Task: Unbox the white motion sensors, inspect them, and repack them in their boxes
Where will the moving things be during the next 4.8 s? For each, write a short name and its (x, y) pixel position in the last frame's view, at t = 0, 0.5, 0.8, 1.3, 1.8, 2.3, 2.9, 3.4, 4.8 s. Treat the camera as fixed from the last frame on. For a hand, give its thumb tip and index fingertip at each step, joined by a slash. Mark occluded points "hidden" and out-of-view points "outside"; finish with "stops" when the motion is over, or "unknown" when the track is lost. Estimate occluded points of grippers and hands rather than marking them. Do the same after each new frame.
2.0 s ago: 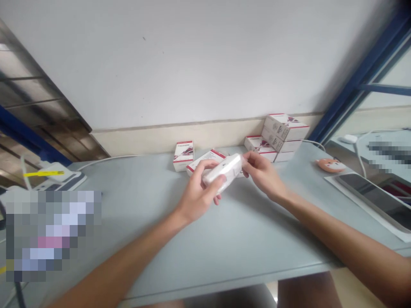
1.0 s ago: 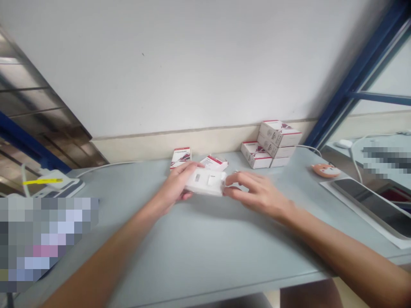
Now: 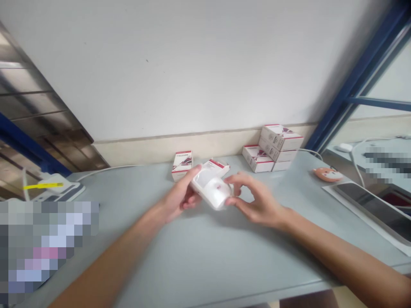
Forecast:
white motion sensor in clear bag: (211, 188) (216, 187) (234, 164) (244, 154) (240, 156) (239, 155) (240, 150) (241, 152) (214, 178)
red and white sensor box: (217, 168) (210, 173) (207, 176) (216, 174) (218, 176) (218, 177) (222, 179) (222, 179) (211, 182)
left hand: (201, 166)/(203, 190) (198, 162)/(207, 179) (208, 189)/(206, 170) (204, 192)/(217, 164) (209, 195)/(219, 174) (211, 195)/(217, 176) (214, 196)/(226, 185) (215, 196)/(225, 186) (215, 191)/(201, 180)
right hand: (227, 202)/(226, 184) (221, 218)/(215, 182) (229, 183)/(232, 159) (242, 162)/(244, 146) (246, 165)/(244, 152) (242, 163)/(240, 154) (246, 160)/(243, 153) (243, 162)/(248, 143) (236, 189)/(229, 188)

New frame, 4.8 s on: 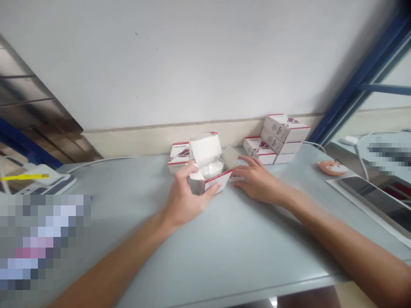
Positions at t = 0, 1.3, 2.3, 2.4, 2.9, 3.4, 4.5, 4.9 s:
red and white sensor box: (209, 174) (222, 177) (210, 169) (207, 170) (213, 170) (219, 174) (214, 181) (220, 180)
white mounting bracket: (237, 178) (224, 175) (214, 165) (210, 161) (216, 168) (221, 173) hidden hidden
small white mounting piece: hidden hidden (237, 171) (237, 171) (250, 153) hidden hidden hidden
left hand: (213, 184)/(198, 171) (216, 188)/(214, 194) (213, 181)/(210, 170) (211, 179)/(206, 166) (213, 183)/(210, 176) (214, 185)/(216, 182) (215, 185)/(223, 164) (216, 188)/(212, 166)
right hand: (236, 181)/(228, 181) (250, 167)/(232, 169) (241, 174)/(230, 158) (246, 161)/(239, 150) (246, 160)/(251, 152) (242, 165)/(232, 168) (231, 179)/(236, 148) (236, 171)/(233, 168)

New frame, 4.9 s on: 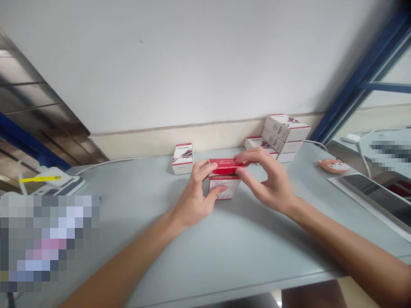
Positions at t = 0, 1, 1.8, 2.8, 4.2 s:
red and white sensor box: hidden (210, 169) (190, 156) (195, 152) (195, 152)
red and white sensor box: (258, 146) (258, 146) (258, 146) (240, 151) hidden
left hand: (220, 188)/(215, 166) (193, 170)/(195, 160) (188, 170)/(190, 157) (212, 182)/(219, 175) (224, 189)/(207, 181)
right hand: (239, 171)/(236, 168) (226, 182)/(221, 164) (196, 168)/(190, 158) (236, 159)/(240, 147) (224, 162)/(214, 165)

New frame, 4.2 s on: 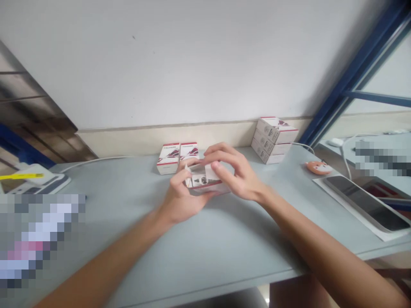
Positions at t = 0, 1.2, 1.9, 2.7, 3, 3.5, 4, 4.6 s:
red and white sensor box: (207, 180) (196, 173) (193, 168) (193, 166) (195, 166) stops
white mounting bracket: (200, 181) hidden (225, 171) stops
left hand: (215, 189)/(196, 180) (202, 180)/(201, 174) (197, 178)/(205, 177) (196, 174)/(205, 169) (197, 174)/(207, 170) (196, 177)/(209, 174) (197, 176)/(208, 173) (197, 175)/(205, 170)
right hand: (213, 162)/(204, 165) (208, 173)/(205, 167) (228, 153)/(226, 148) (215, 164)/(212, 162) (216, 168)/(206, 158) (218, 174)/(214, 165) (217, 167)/(214, 168) (214, 170)/(212, 165)

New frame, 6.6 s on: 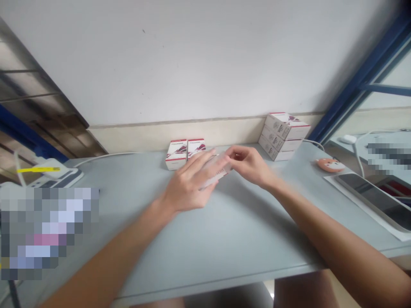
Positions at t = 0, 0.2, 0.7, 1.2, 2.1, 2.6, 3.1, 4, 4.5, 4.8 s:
red and white sensor box: (210, 173) (215, 171) (202, 179) (201, 178) (178, 179) stops
white motion sensor with antenna: hidden hidden (256, 137) (243, 145) (234, 176) (230, 192) (228, 191) (235, 199) (238, 206) (237, 204)
clear plastic bag: hidden hidden (254, 138) (242, 146) (236, 166) (240, 141) (230, 150) (233, 150) stops
left hand: (214, 178)/(228, 159) (218, 175)/(217, 147) (204, 172)/(213, 152) (200, 167)/(210, 155) (232, 176)/(242, 177) (229, 183)/(241, 185) (219, 183)/(240, 182) (226, 178)/(245, 207) (232, 181)/(249, 216) (232, 182)/(249, 218)
right hand: (220, 158)/(224, 164) (226, 152)/(233, 160) (273, 118)/(272, 127) (255, 133)/(258, 137) (242, 134)/(244, 145) (259, 130)/(261, 136) (238, 142)/(234, 154) (274, 117)/(277, 131) (344, 87)/(324, 115) (350, 87)/(331, 112)

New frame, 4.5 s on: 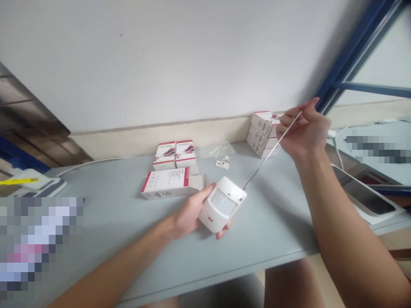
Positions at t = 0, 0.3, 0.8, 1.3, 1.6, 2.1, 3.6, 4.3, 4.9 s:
white motion sensor with antenna: (222, 205) (222, 204) (219, 203) (218, 201) (219, 200) (216, 199) (205, 181) (205, 178) (208, 182)
clear plastic bag: (220, 151) (220, 151) (220, 151) (220, 151) (220, 151) (220, 151) (221, 151) (227, 146) (227, 147)
left hand: (217, 182)/(234, 215) (217, 183)/(234, 216) (209, 189)/(231, 203) (208, 189)/(230, 203) (208, 190)/(227, 195) (206, 190)/(223, 192) (198, 177)/(214, 176) (197, 177)/(215, 174) (199, 178)/(218, 178)
right hand: (312, 89)/(298, 114) (317, 88)/(304, 112) (263, 109)/(261, 115) (268, 113)/(266, 107) (266, 115)/(273, 104) (256, 119)/(259, 118) (234, 151)/(231, 147) (242, 141)/(241, 136) (242, 143)/(242, 136)

